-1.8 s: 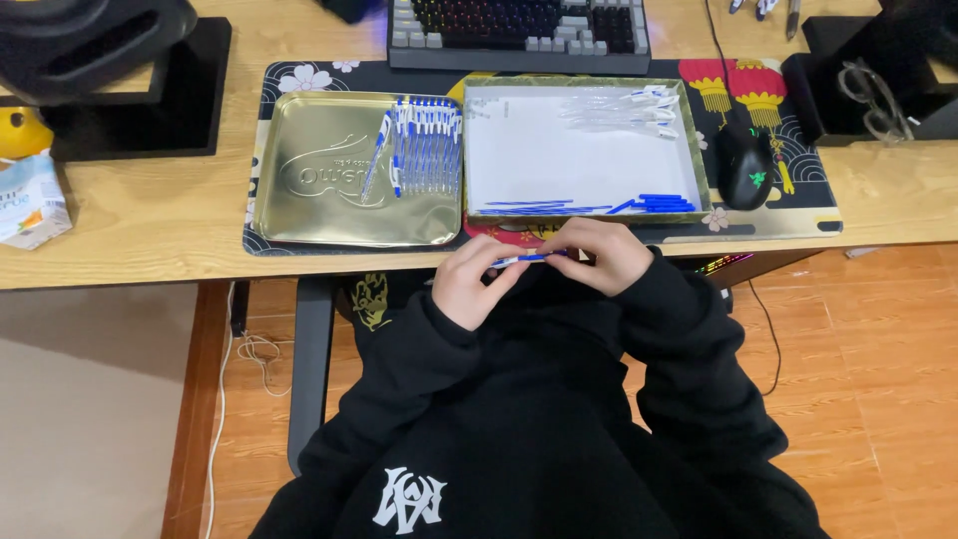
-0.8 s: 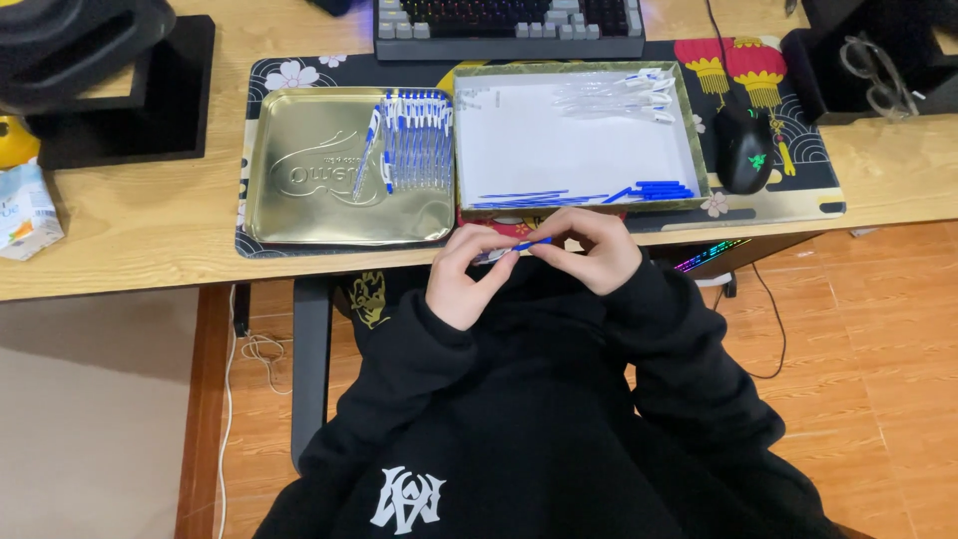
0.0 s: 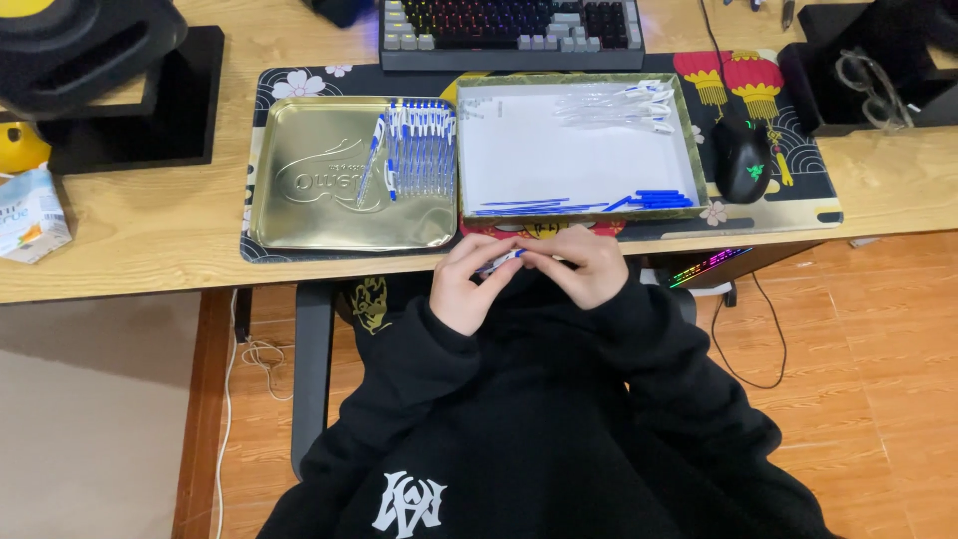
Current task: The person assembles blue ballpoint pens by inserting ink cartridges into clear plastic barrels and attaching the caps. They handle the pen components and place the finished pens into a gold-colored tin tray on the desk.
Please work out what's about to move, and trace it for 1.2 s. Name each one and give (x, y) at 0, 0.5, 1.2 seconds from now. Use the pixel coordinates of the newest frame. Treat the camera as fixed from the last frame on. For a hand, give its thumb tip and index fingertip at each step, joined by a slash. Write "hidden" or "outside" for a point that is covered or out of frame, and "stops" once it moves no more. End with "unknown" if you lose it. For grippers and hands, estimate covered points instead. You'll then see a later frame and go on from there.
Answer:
blue and white ballpoint pen: (494, 264) (459, 268) (443, 279)
black wired computer mouse: (741, 157) (741, 157) (765, 164)
left hand: (519, 260)/(516, 241) (464, 240)/(458, 236) (399, 229)/(428, 245)
right hand: (527, 256)/(520, 239) (757, 136)/(768, 120) (746, 176)/(772, 148)

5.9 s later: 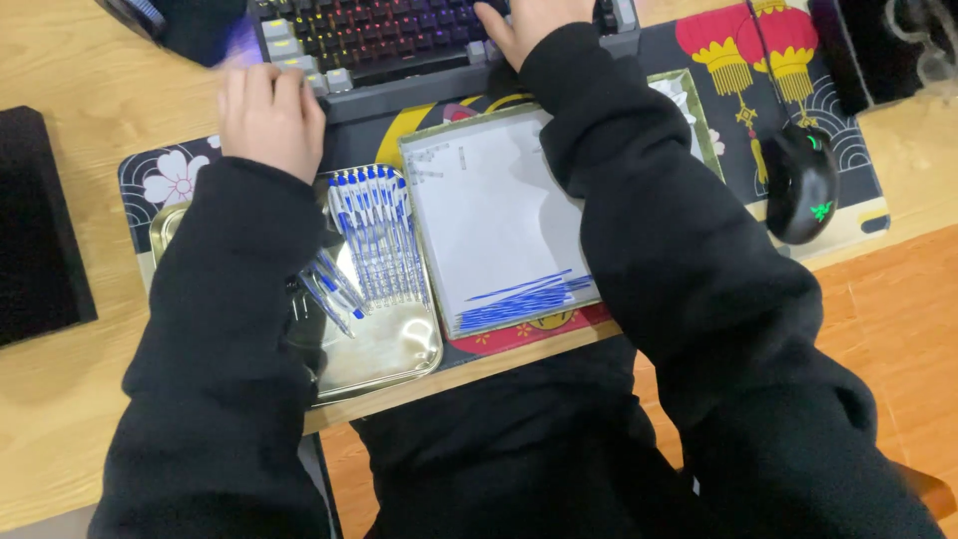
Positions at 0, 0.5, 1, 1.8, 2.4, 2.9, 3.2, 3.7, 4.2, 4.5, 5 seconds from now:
left hand: (306, 84)/(299, 75) (293, 80)/(293, 64) (368, 74)/(342, 41) (382, 78)/(336, 29) (387, 77)/(350, 37) (378, 63)/(340, 30) (387, 53)/(347, 12) (369, 51)/(335, 5) (360, 64)/(352, 49) (361, 69)/(355, 46) (367, 75)/(352, 47)

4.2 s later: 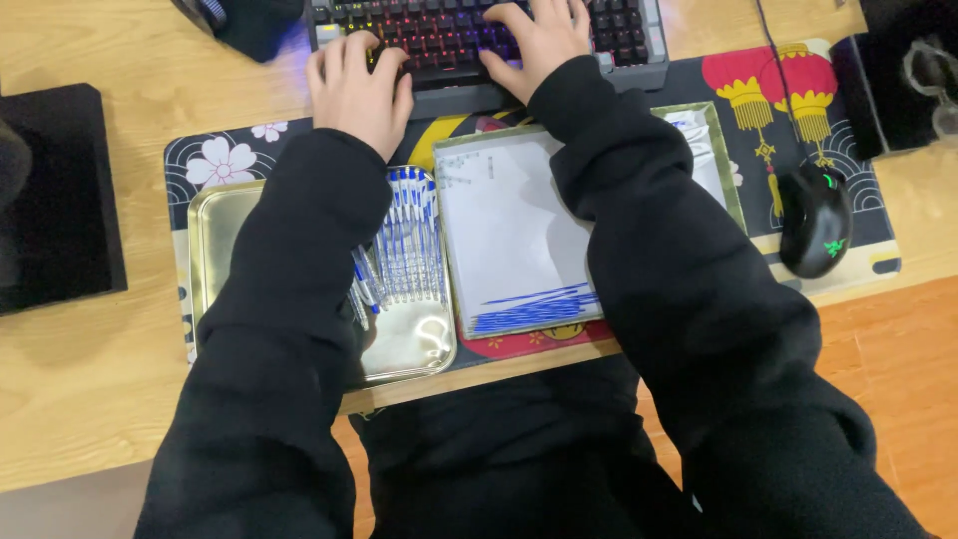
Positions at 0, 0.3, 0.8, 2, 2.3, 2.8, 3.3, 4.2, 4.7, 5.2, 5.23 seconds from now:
clear pen barrel with white clip: hidden hidden hidden hidden hidden hidden hidden (662, 171) (455, 250) (427, 410) (431, 409)
left hand: (403, 73)/(397, 58) (404, 77)/(399, 56) (408, 83)/(397, 57) (415, 86)/(396, 41) (423, 76)/(386, 17) (417, 84)/(388, 23) (429, 91)/(407, 24) (513, 245)/(511, 197) (465, 280)/(466, 240) (434, 417)/(439, 391) (446, 412)/(445, 390)
right hand: (485, 49)/(493, 12) (525, 17)/outside (520, 31)/outside (521, 49)/(492, 28) (570, 41)/(565, 21) (572, 59)/(570, 22) (680, 158)/(688, 149) (694, 191)/(700, 176) (530, 195)/(516, 175) (512, 193)/(511, 189) (518, 199)/(518, 196)

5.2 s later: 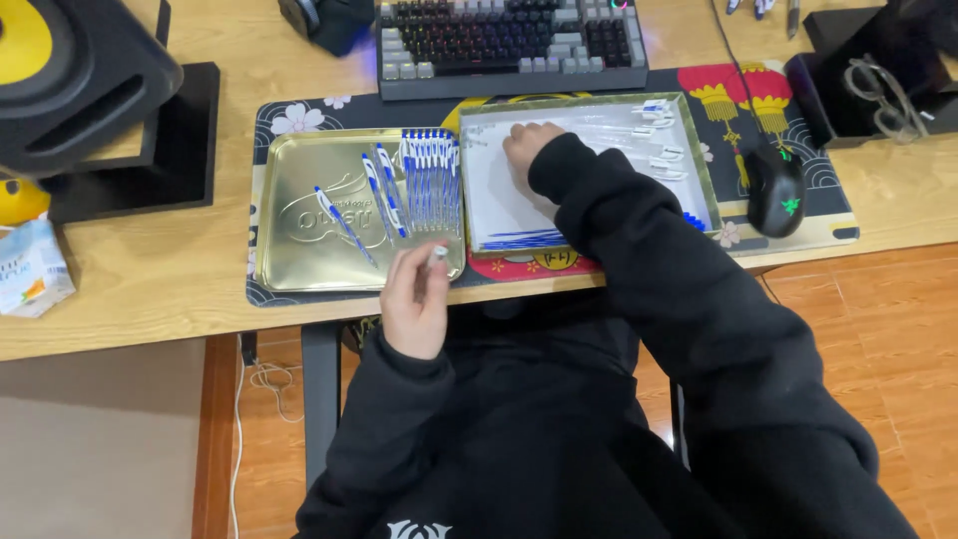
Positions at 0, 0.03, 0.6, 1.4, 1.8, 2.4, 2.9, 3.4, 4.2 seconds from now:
clear pen barrel with white clip: (436, 258) (439, 261) (510, 306) (506, 294) (508, 294) (491, 292) (505, 304) stops
thin blue ink cartridge: hidden hidden hidden hidden (537, 234) (567, 276) (566, 282) (557, 285) (536, 296)
left hand: (440, 263)/(446, 245) (450, 265)/(450, 248) (531, 305)/(531, 287) (523, 294)/(524, 279) (524, 295)/(527, 280) (513, 287)/(515, 272) (527, 300)/(532, 290) stops
right hand: (519, 159)/(518, 156) (523, 164)/(524, 161) (537, 298)/(529, 292) (549, 244)/(555, 232) (554, 228)/(560, 225) (593, 313)/(573, 290) (642, 263)/(613, 259) (615, 268)/(592, 266) (570, 284)/(558, 273)

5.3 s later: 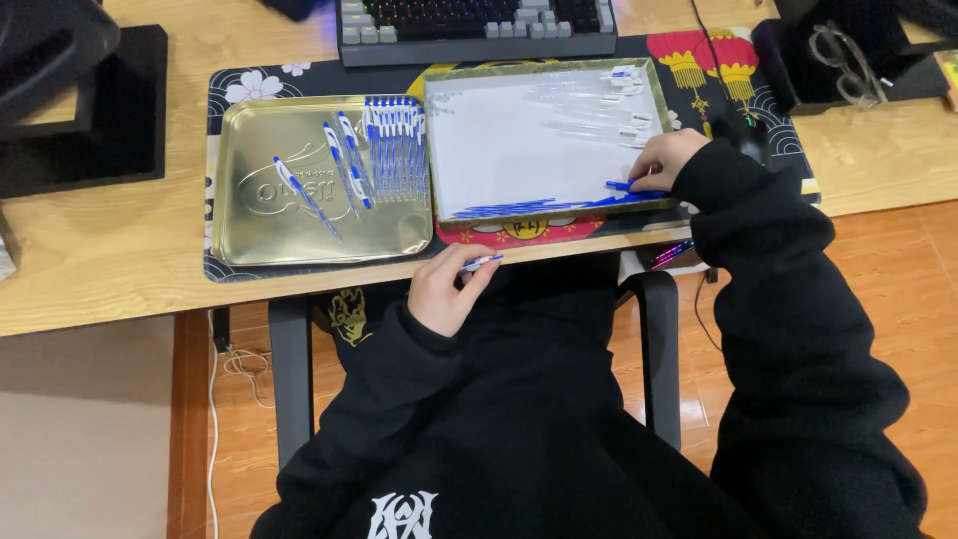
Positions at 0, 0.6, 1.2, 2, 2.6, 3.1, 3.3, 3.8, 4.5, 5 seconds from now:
clear pen barrel with white clip: (474, 265) (474, 269) (481, 275) (477, 271) (479, 271) (474, 273) (479, 276) (458, 284) (476, 287) (468, 283)
blue pen cap: (626, 187) (541, 253) (533, 261) (521, 258) (508, 261) (496, 261) (494, 262) hidden hidden hidden
left hand: (495, 263)/(494, 254) (498, 266)/(500, 253) (508, 274)/(509, 261) (499, 266)/(501, 253) (501, 268)/(501, 255) (497, 269)/(498, 257) (496, 271)/(493, 262) (445, 248)/(468, 294) (448, 240)/(464, 256) (420, 234)/(448, 254)
right hand: (631, 188)/(634, 177) (523, 254)/(519, 230) (511, 263)/(514, 250) (522, 258)/(516, 250) (526, 257)/(523, 242) (602, 363)/(597, 355) (633, 510)/outside (782, 372)/(741, 355) (718, 151)/(745, 114) (714, 136)/(739, 119)

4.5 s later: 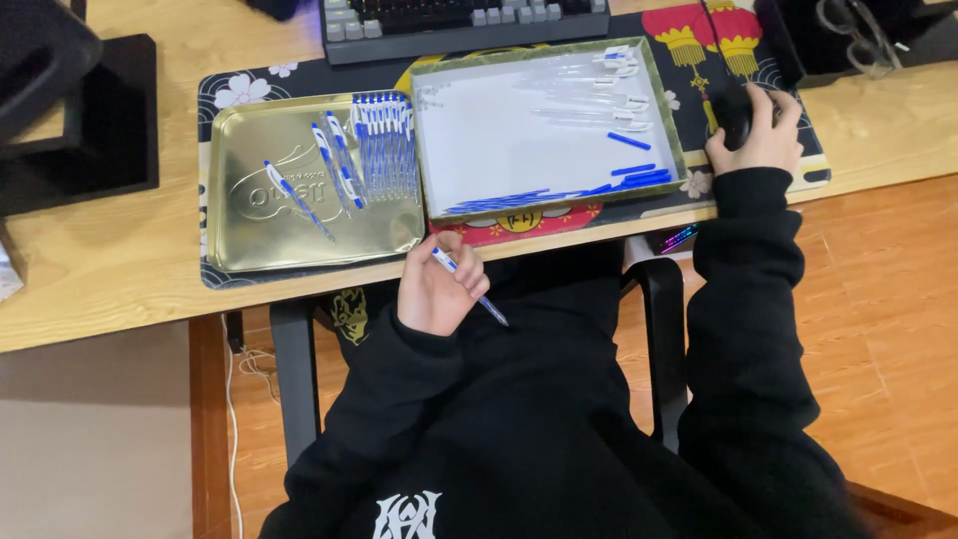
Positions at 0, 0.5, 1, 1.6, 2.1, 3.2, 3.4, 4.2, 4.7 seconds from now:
left hand: (439, 237)/(456, 253) (410, 233)/(439, 252) (428, 241)/(442, 239) (425, 238)/(442, 232) (412, 235)/(443, 236) (421, 243)/(442, 233) stops
right hand: (719, 132)/(747, 92) (715, 117)/(741, 97) (715, 123)/(735, 95) (718, 121)/(740, 95) (719, 121)/(741, 95) (707, 120)/(721, 94) stops

